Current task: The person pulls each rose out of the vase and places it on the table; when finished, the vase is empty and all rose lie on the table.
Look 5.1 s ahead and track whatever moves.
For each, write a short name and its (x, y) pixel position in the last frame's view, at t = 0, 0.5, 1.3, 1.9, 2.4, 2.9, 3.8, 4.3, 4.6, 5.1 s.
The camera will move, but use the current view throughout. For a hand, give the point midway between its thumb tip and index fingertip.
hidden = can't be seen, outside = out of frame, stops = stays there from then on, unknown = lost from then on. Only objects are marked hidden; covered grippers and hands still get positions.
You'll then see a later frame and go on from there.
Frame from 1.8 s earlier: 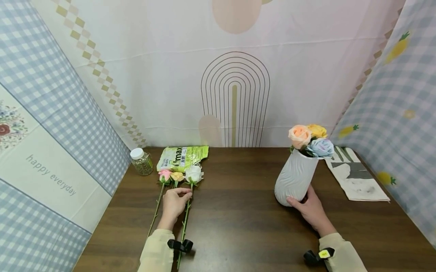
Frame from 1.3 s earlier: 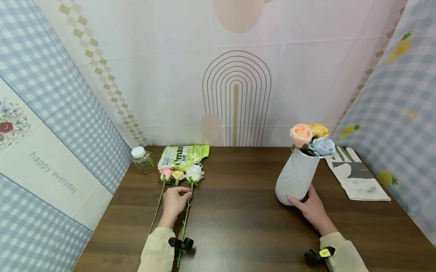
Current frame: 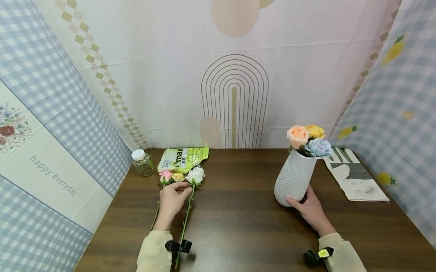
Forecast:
peach rose: (297, 137) (297, 137) (297, 137) (299, 136) (302, 131) (292, 132) (295, 129) (299, 127) (295, 121) (290, 118)
left hand: (192, 186) (211, 173) (293, 147) (301, 146) (303, 139) (303, 140) (299, 142) (299, 141) (298, 140) (296, 135)

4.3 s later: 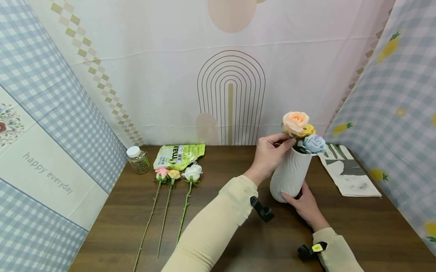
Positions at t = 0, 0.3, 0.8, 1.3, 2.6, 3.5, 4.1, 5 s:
peach rose: (296, 124) (292, 118) (286, 115) (268, 117) (212, 102) (208, 131) (220, 158) (212, 178)
left hand: (296, 139) (295, 137) (293, 132) (286, 131) (240, 110) (213, 148) (217, 173) (212, 189)

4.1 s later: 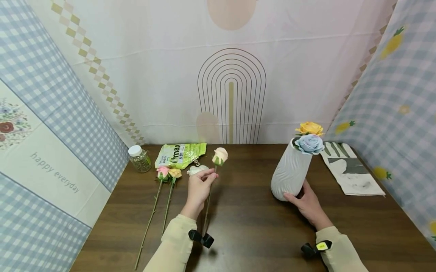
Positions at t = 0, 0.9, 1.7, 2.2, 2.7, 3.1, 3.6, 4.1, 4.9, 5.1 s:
peach rose: (220, 157) (212, 177) (206, 176) stops
left hand: (218, 172) (213, 188) (207, 187) (206, 187) (203, 184) (227, 173) (278, 155) (298, 148) (309, 150) (309, 149)

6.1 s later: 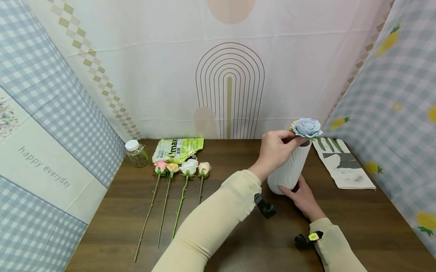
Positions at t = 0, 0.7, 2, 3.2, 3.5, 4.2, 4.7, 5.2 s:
light blue rose: (307, 128) (304, 131) (293, 123) (289, 112) (283, 114) (251, 94) (195, 93) (193, 123)
left hand: (306, 139) (300, 140) (295, 133) (293, 123) (291, 123) (265, 103) (215, 97) (207, 129)

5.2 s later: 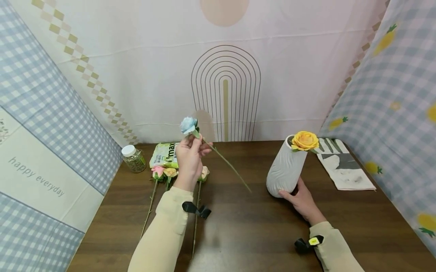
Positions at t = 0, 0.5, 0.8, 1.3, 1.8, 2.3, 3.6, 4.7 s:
light blue rose: (189, 127) (207, 148) (215, 159) (220, 169) (218, 172) stops
left hand: (203, 133) (213, 159) (219, 170) (223, 183) (221, 187) (221, 187) (220, 181) (300, 148)

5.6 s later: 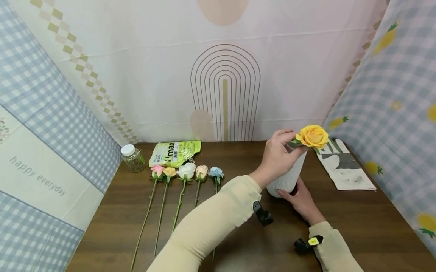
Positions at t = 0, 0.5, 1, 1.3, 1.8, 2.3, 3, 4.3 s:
large golden yellow rose: (313, 137) (314, 136) (311, 133) (307, 134) (305, 129) (295, 123) (274, 109) (179, 115)
left hand: (307, 142) (307, 141) (304, 142) (302, 140) (301, 138) (296, 133) (284, 121) (196, 119)

